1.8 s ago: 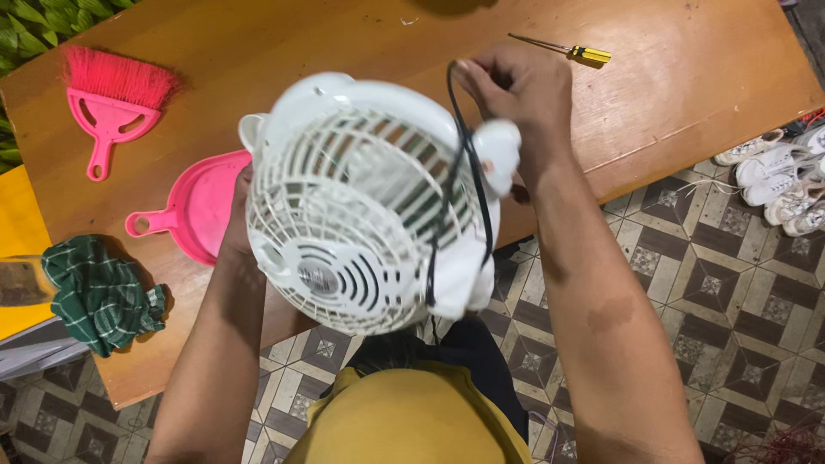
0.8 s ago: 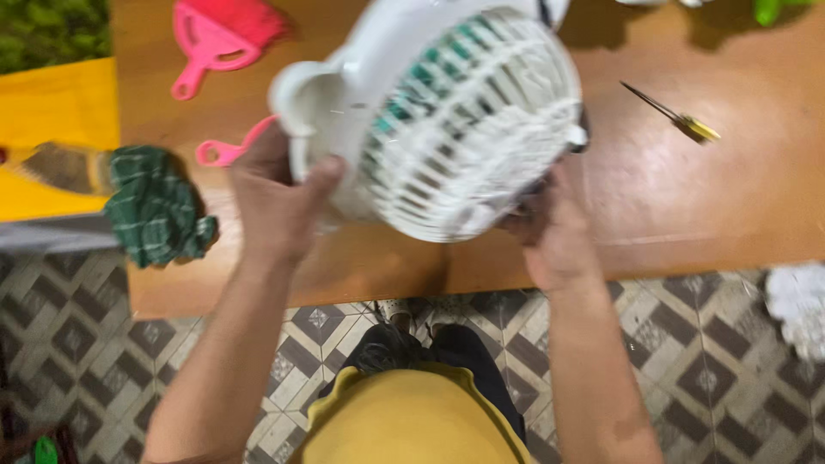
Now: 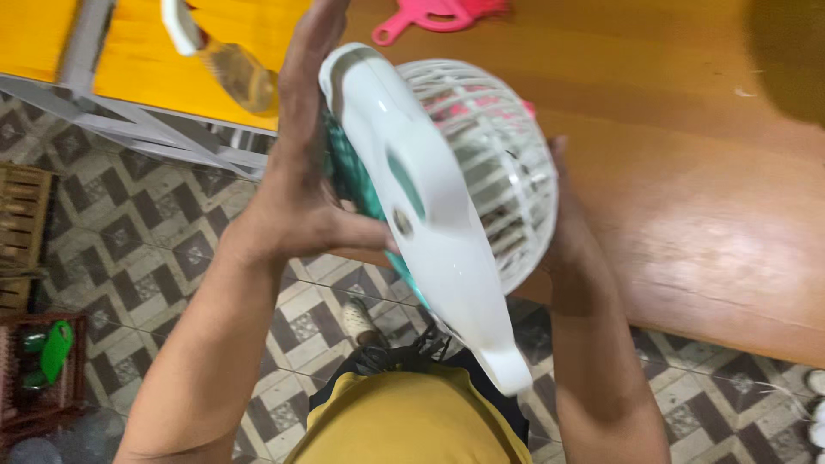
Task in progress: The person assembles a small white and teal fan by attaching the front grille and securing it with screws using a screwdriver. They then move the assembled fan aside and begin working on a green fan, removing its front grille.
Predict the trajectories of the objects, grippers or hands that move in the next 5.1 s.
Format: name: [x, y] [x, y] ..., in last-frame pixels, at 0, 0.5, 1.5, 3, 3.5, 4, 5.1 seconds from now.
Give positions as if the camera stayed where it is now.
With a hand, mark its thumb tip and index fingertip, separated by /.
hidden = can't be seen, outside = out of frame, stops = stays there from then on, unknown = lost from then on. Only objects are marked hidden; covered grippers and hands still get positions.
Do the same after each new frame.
white and teal bear-shaped fan: [436, 200] [115, 170] outside outside outside outside outside
spray bottle with white and red trigger: [229, 64] [229, 64] [229, 64] [229, 64] [229, 64] [229, 64] [222, 41]
left hand: [403, 237]/[333, 44] [6, 165]/[9, 112] outside outside outside outside [143, 49]/[125, 5]
right hand: [567, 138]/[478, 135] [279, 198]/[233, 184] [69, 143]/[75, 92] outside [5, 22]/outside outside [70, 11]/outside

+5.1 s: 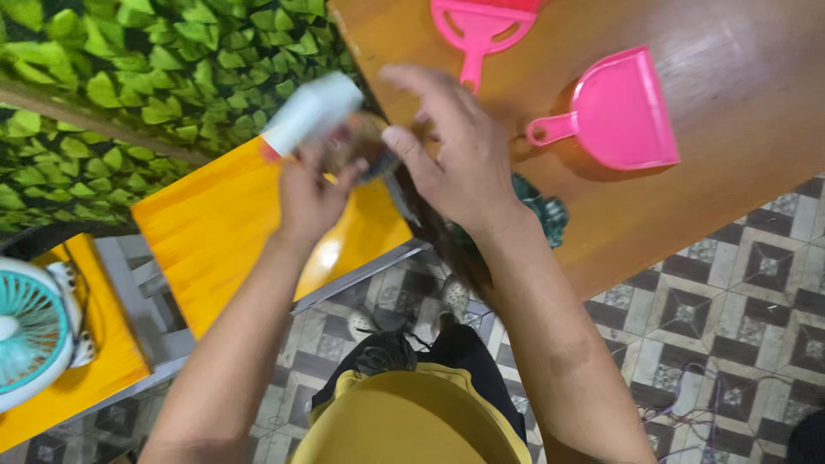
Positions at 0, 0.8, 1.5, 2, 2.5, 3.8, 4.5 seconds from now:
spray bottle with white and red trigger: [338, 135] [283, 60] [300, 31] stops
left hand: [365, 165]/[342, 125] [336, 77]/[311, 55] [500, 172]/[495, 148] [700, 194]/[711, 170] [775, 108]/[784, 90] outside outside
right hand: [394, 140]/[396, 92] [434, 186]/[430, 169] [557, 218]/[586, 181] outside outside outside outside

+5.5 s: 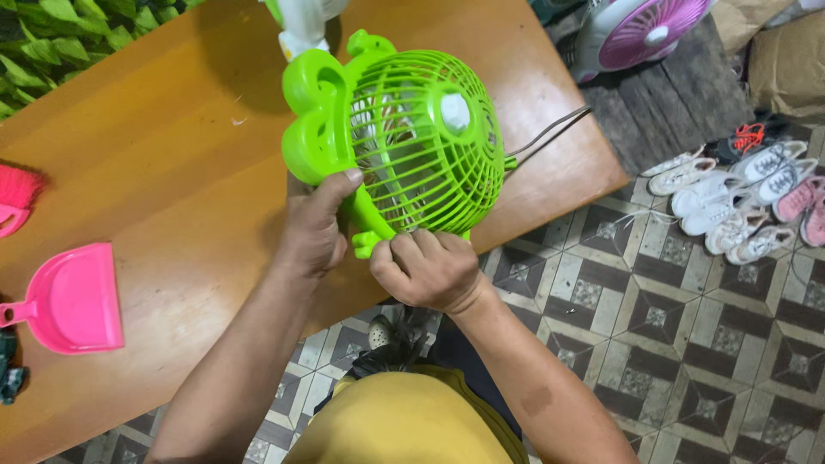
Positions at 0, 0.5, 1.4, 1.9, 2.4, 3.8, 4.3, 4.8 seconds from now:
green frog-shaped fan: [406, 148] [324, 215] [269, 217] [265, 212] [270, 202] stops
small round green grille cap: hidden hidden [239, 229] hidden hidden [250, 203] [232, 218] [239, 221]
left hand: [353, 176]/[339, 136] [231, 231]/[206, 189] [163, 246]/[177, 249] [169, 241]/[157, 222] [151, 248]/[148, 220] [228, 251]/[194, 209] stops
right hand: [386, 243]/[391, 251] [292, 309]/[296, 305] [206, 197]/[193, 165] [214, 228]/[225, 211] [231, 202]/[240, 192] [245, 218]/[253, 181] [237, 234]/[214, 202] [242, 230]/[233, 199]

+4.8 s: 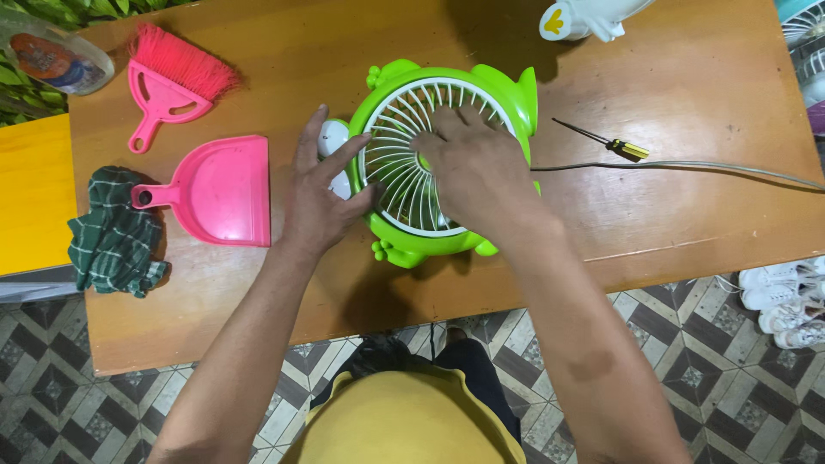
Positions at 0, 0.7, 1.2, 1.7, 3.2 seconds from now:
green frog-shaped fan: [434, 157] [439, 156] [441, 158] [446, 161] [485, 161]
small round green grille cap: [425, 159] [437, 147] [438, 153] [377, 167] [220, 224]
left hand: [380, 189]/[370, 137] [383, 191]/[372, 139] [381, 194]/[371, 141] [383, 196]/[374, 142] [245, 219]/[218, 199]
right hand: [426, 168]/[430, 136] [438, 174]/[442, 132] [432, 166]/[431, 130] [429, 166]/[432, 145] [278, 232]/[265, 203]

